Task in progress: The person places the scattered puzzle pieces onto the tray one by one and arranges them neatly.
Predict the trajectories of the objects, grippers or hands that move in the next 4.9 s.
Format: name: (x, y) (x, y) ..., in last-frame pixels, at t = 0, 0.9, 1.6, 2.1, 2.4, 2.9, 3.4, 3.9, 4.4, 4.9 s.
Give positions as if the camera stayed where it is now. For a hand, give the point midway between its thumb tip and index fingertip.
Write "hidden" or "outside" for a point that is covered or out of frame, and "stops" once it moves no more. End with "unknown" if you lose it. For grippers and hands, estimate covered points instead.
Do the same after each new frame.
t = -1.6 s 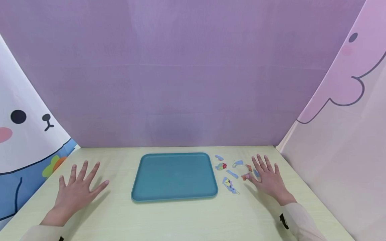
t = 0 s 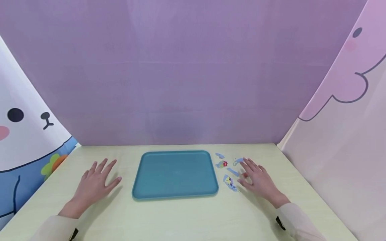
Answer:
blue and yellow puzzle piece: (230, 183) (230, 183) (230, 183) (230, 183) (230, 183) (229, 181) (229, 179) (227, 174) (219, 171) (207, 173)
left hand: (117, 170) (130, 176) (136, 181) (138, 183) stops
right hand: (239, 172) (229, 180) (227, 183) (227, 183) (227, 183) (227, 183) (228, 181) (226, 176) (218, 175) (206, 176)

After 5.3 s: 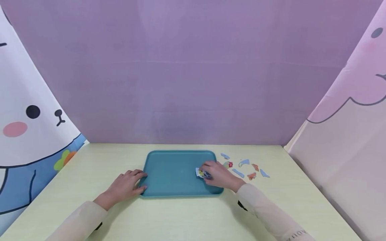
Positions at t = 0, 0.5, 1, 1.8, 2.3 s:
blue and yellow puzzle piece: (202, 173) (189, 169) (179, 167) (166, 163) (163, 160)
right hand: (200, 176) (187, 172) (177, 169) (164, 165) (161, 162)

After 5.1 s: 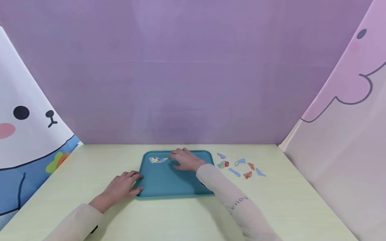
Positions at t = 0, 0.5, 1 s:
right hand: (169, 164) (180, 164) (193, 162)

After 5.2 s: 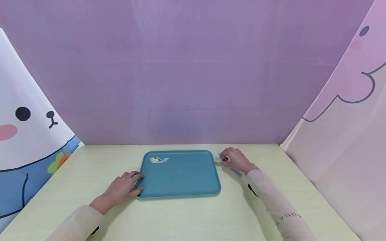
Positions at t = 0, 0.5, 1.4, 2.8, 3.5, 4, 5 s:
red and green puzzle piece: (222, 159) (212, 160) (192, 162) (179, 158) stops
right hand: (220, 160) (211, 161) (190, 163) (177, 158) (177, 159) (177, 158) (198, 155)

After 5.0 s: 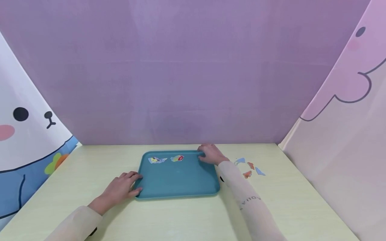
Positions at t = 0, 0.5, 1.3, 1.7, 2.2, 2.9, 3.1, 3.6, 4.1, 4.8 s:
small light blue puzzle piece: (221, 155) (221, 155) (221, 155) (221, 155) (221, 155) (222, 155) (221, 155) (218, 153) (209, 155) (198, 158)
right hand: (197, 155) (211, 154) (219, 157) (220, 157) (219, 157) (219, 156) (219, 156) (216, 155) (207, 157) (196, 160)

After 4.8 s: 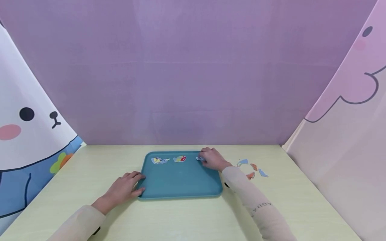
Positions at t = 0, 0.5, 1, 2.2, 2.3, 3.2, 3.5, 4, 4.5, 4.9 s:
right hand: (199, 160) (195, 160) (195, 160) (202, 161) (204, 162) (223, 169) (230, 171) (235, 175) stops

